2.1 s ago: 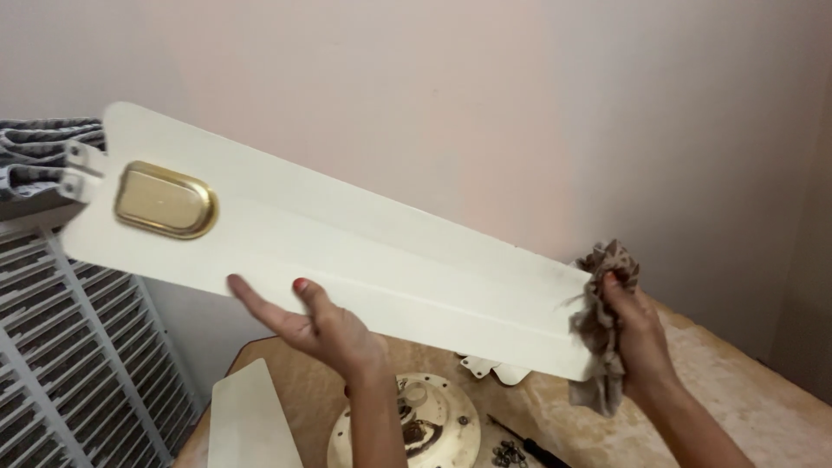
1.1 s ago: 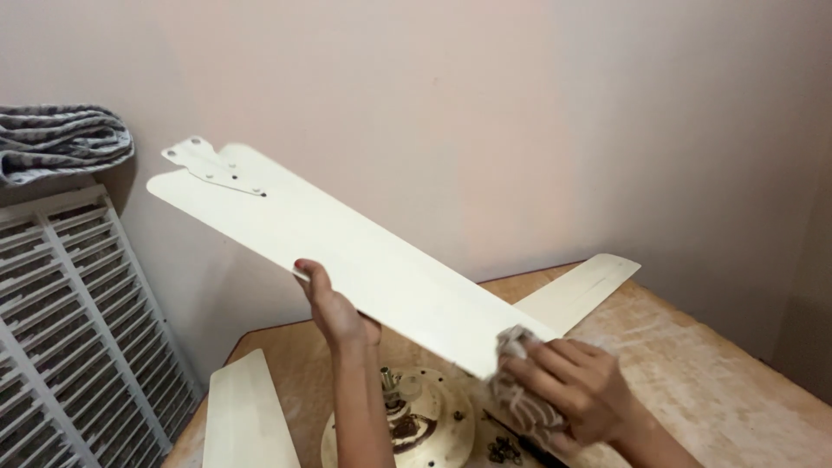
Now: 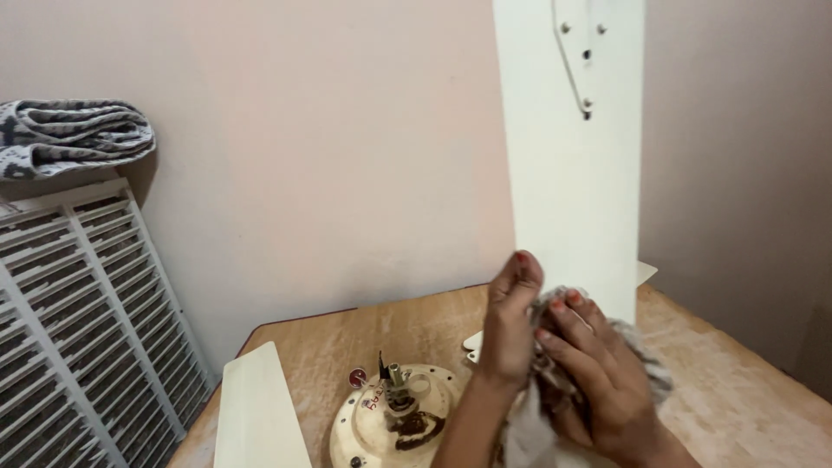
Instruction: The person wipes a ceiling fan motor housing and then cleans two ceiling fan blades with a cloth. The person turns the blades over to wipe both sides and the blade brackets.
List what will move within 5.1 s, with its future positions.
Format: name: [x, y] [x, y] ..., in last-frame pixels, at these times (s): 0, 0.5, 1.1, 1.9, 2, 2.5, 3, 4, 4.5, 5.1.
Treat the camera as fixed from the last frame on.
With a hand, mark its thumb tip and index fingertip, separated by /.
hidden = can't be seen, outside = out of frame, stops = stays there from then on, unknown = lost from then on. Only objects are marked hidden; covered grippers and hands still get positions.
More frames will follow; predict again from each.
white fan blade with gold ornament: [575, 227] [468, 240] [511, 253] [582, 272] [585, 273] [585, 264] [644, 257] [712, 332] [669, 292] [687, 336]
grey-brown patterned cleaning cloth: [572, 364] [586, 329] [680, 279] [738, 275] [737, 272] [695, 265] [566, 313] [560, 330] [645, 305] [555, 308]
left hand: [522, 254]/[540, 294] [428, 252]/[451, 264] [409, 244]/[420, 228] [373, 243]/[398, 240] [403, 253]/[419, 252] [438, 249]/[447, 238] [484, 257]/[486, 234] [525, 273]/[550, 253] [439, 253]/[461, 229] [499, 266]/[515, 238]
right hand: [553, 365]/[549, 330] [533, 344]/[521, 305] [593, 297]/[596, 257] [678, 270]/[674, 263] [679, 265]/[673, 253] [688, 267]/[699, 217] [558, 316]/[580, 260] [522, 358]/[542, 291] [632, 289]/[649, 254] [533, 326]/[544, 261]

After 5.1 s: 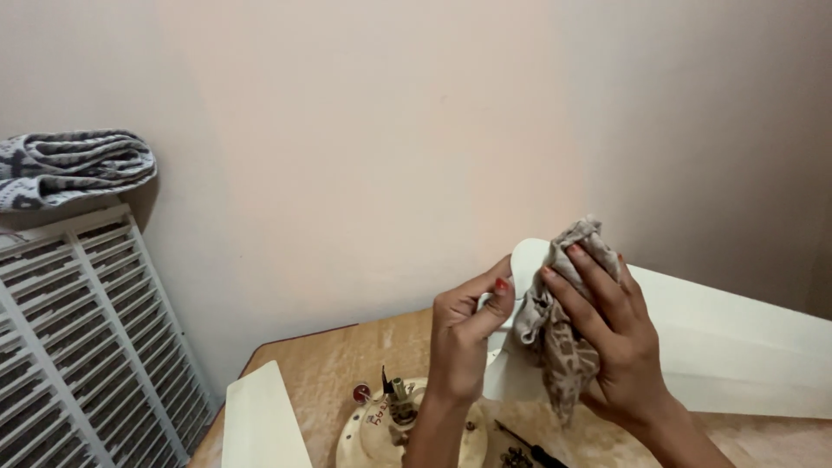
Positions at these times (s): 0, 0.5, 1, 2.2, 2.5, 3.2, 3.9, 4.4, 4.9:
white fan blade with gold ornament: [695, 344] [616, 299] [600, 269] [531, 280] [422, 271] [505, 279] [424, 275] [459, 289] [532, 305]
grey-brown patterned cleaning cloth: [564, 319] [702, 281] [559, 321] [596, 340] [675, 278] [602, 319] [629, 331] [563, 341] [553, 236]
left hand: [508, 277]/[523, 250] [409, 265]/[428, 245] [430, 264]/[444, 245] [486, 299]/[496, 309] [326, 299]/[328, 284] [437, 295]/[452, 296] [410, 285]/[367, 238] [319, 300]/[333, 249] [442, 306]/[472, 254]
right hand: [542, 336]/[552, 272] [698, 274]/[700, 234] [515, 383]/[554, 304] [575, 359]/[586, 307] [655, 288]/[658, 248] [571, 339]/[591, 293] [604, 326]/[613, 315] [545, 357]/[546, 311] [535, 269]/[539, 206]

